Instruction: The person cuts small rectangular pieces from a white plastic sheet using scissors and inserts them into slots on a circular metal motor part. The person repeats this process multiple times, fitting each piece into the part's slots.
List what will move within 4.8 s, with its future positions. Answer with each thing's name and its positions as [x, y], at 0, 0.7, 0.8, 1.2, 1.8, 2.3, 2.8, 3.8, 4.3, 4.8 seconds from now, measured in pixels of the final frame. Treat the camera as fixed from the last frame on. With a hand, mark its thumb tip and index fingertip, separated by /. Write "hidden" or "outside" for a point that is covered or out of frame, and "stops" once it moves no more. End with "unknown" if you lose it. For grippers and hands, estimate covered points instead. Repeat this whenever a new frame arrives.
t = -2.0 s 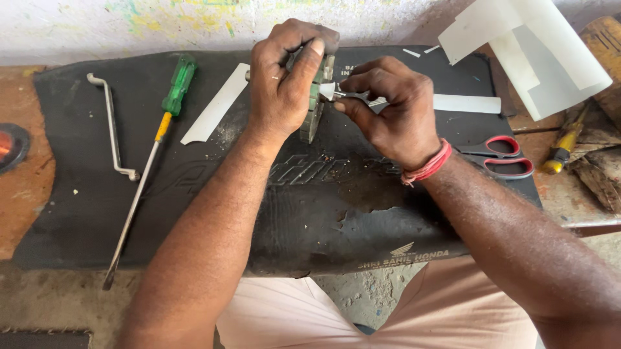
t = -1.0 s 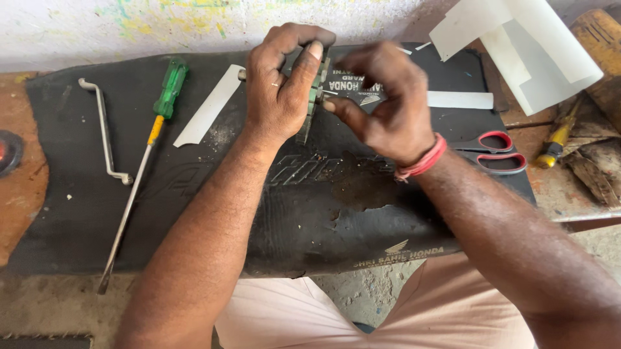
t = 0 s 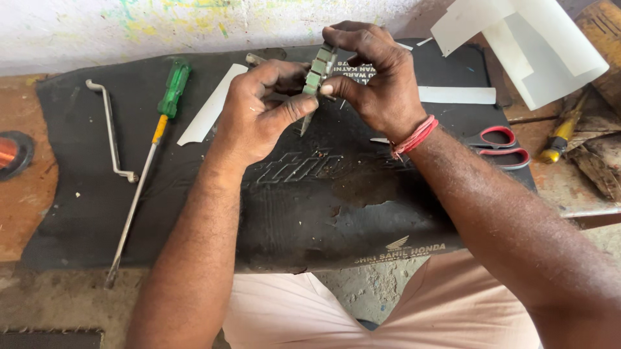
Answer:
round slotted metal motor stator with shaft: [315, 81] [311, 81] [309, 82] [303, 75] [304, 75] [281, 73] [281, 75] stops
left hand: [314, 104]/[309, 76] [302, 90]/[297, 64] [298, 86]/[297, 67] [283, 70]/[286, 58] [286, 70]/[289, 66] [274, 67]/[260, 53] [277, 62]/[261, 66] [263, 62]/[250, 65] [255, 61]/[250, 68] [254, 58]/[250, 71]
right hand: [318, 93]/[324, 37] [319, 91]/[322, 25] [316, 89]/[320, 23] [313, 96]/[310, 69] [320, 101]/[307, 64] [305, 123]/[290, 68] [307, 136]/[289, 71] [303, 135]/[287, 76] stops

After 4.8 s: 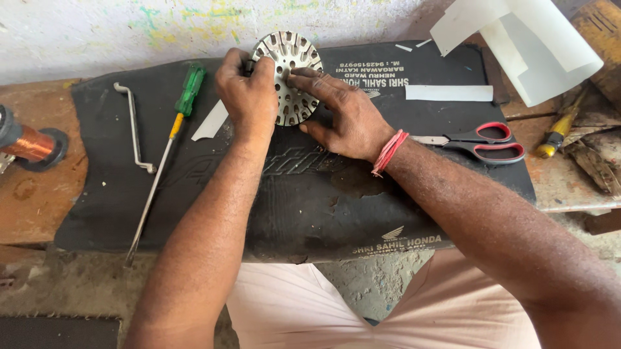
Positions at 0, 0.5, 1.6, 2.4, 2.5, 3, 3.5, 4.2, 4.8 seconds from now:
scissors with red and black handles: [451, 142] [451, 142] [451, 142] [451, 142] [451, 142] [439, 139] [442, 157] [468, 130] [401, 110]
long white plastic strip: [449, 93] hidden [412, 89] [393, 41] [395, 44] [398, 43] [403, 52] [397, 44] [400, 41]
left hand: [262, 59]/[259, 71] [246, 57]/[248, 72] [210, 55]/[219, 56] [361, 73]/[361, 79] [361, 73]/[362, 77] [358, 67]/[362, 72] [365, 74]/[368, 75] [359, 70]/[363, 73] [356, 63]/[363, 68]
right hand: [303, 129]/[288, 75] [391, 91]/[395, 59] [413, 92]/[415, 77] [452, 12]/[451, 24] [457, 3]/[458, 17] [463, 154]/[461, 125] [466, 175]/[474, 165] [514, 164]/[509, 136] [424, 154]/[416, 121]

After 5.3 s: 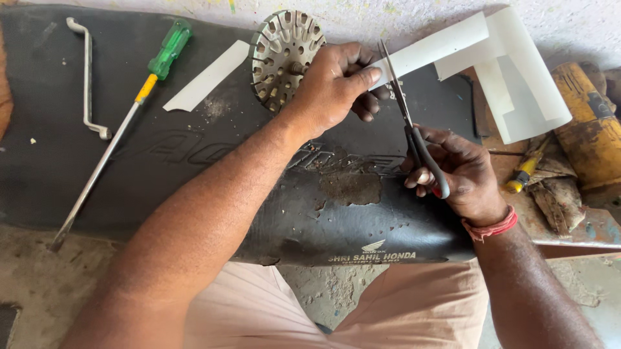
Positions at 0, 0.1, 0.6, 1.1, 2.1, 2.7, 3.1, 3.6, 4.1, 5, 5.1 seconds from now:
scissors with red and black handles: [409, 124] [409, 124] [408, 125] [410, 126] [411, 129] [424, 123] [429, 111] [412, 99] stops
long white plastic strip: [430, 49] [429, 50] [426, 52] [428, 53] [423, 59] [402, 93] stops
small white plastic rectangle: hidden hidden hidden hidden hidden [379, 81] [377, 137] [368, 135] stops
left hand: [376, 69]/[380, 74] [375, 69]/[380, 75] [375, 69]/[382, 75] [375, 70]/[378, 79] [376, 73]/[381, 79] [375, 80]/[378, 85] [376, 135]/[373, 129] [359, 130]/[362, 121] [360, 129]/[364, 113] [361, 133]/[362, 124] [361, 133]/[363, 124]
right hand: [419, 175]/[416, 131] [417, 174]/[416, 131] [418, 174]/[416, 128] [420, 175]/[418, 130] [419, 177]/[418, 137] [420, 168]/[426, 128] [436, 142]/[445, 125] [398, 137]/[398, 124] [378, 137]/[376, 126] [376, 139]/[378, 132] [378, 139]/[378, 132]

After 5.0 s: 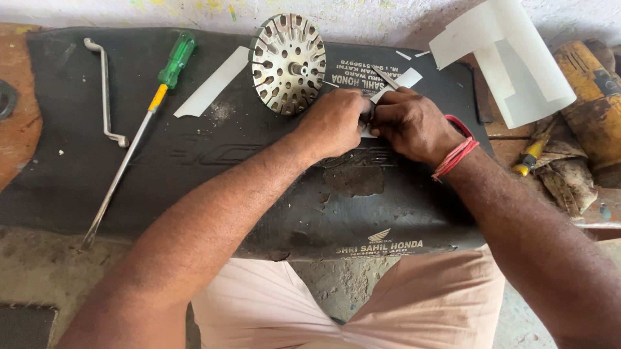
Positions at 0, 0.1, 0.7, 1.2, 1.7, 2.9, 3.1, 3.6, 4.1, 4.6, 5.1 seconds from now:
scissors with red and black handles: [398, 87] [398, 87] [398, 87] [394, 81] hidden [460, 136] stops
small white plastic rectangle: [368, 131] [368, 131] [367, 128] [368, 127] [366, 124] [363, 122] stops
left hand: [360, 128]/[361, 120] [360, 129]/[362, 120] [347, 130]/[356, 127] [363, 134]/[358, 128] [371, 132]/[355, 119] [352, 144]/[345, 132] [352, 148]/[347, 131] [352, 151]/[346, 136] [353, 149]/[346, 132] [353, 149]/[346, 132] [356, 135]/[347, 124]
right hand: [375, 133]/[376, 125] [376, 133]/[376, 126] [396, 134]/[376, 125] [397, 115]/[391, 103] [404, 91]/[403, 74] [370, 122]/[386, 111] [377, 120]/[385, 110] [371, 116]/[380, 110] [367, 124]/[376, 120] [370, 116]/[377, 113] [373, 110]/[382, 105]

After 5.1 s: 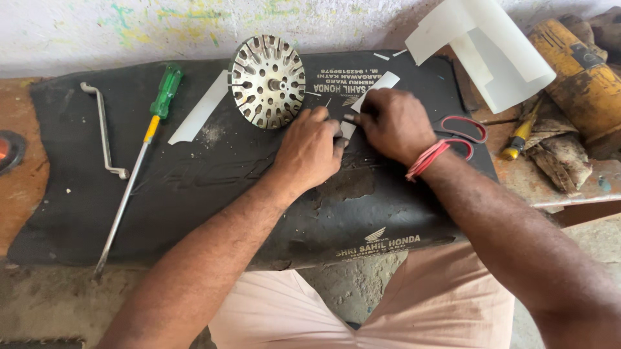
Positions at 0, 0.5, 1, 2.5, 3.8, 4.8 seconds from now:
scissors with red and black handles: [446, 135] [453, 122] [452, 120] [424, 131] stops
left hand: [345, 143]/[336, 134] [349, 134]/[338, 121] [358, 135]/[341, 104] [329, 142]/[336, 132] [330, 142]/[339, 126] [336, 142]/[338, 124]
right hand: [359, 117]/[367, 111] [377, 115]/[371, 109] [375, 113]/[373, 106] [369, 133]/[356, 130] [379, 137]/[361, 130] [383, 146]/[361, 135]

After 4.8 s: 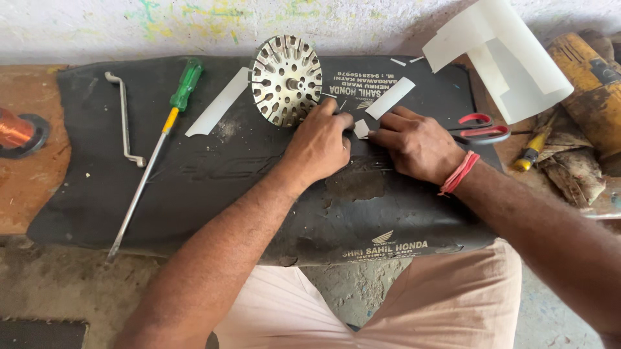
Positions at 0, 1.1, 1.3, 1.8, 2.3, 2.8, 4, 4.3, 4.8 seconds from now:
round slotted metal motor stator with shaft: [286, 80] [286, 80] [286, 80] [286, 80] [310, 87] [318, 86] [318, 84] [318, 85] [308, 84]
small white plastic rectangle: [361, 129] [381, 121] [390, 122] [244, 24] [273, 61] [312, 86] [316, 96] [316, 96] [276, 64]
left hand: [348, 141]/[350, 125] [381, 119]/[378, 112] [386, 130]/[385, 118] [247, 35]/[236, 13] [268, 59]/[261, 51] [303, 79]/[299, 77] [314, 89]/[297, 96] [315, 90]/[297, 97] [271, 59]/[267, 70]
right hand: [394, 148]/[373, 135] [394, 127]/[401, 107] [399, 129]/[399, 124] [325, 101]/[331, 93] [318, 93]/[319, 89] [325, 92]/[332, 91] [328, 92]/[333, 90] [328, 92]/[332, 90] [317, 90]/[323, 87]

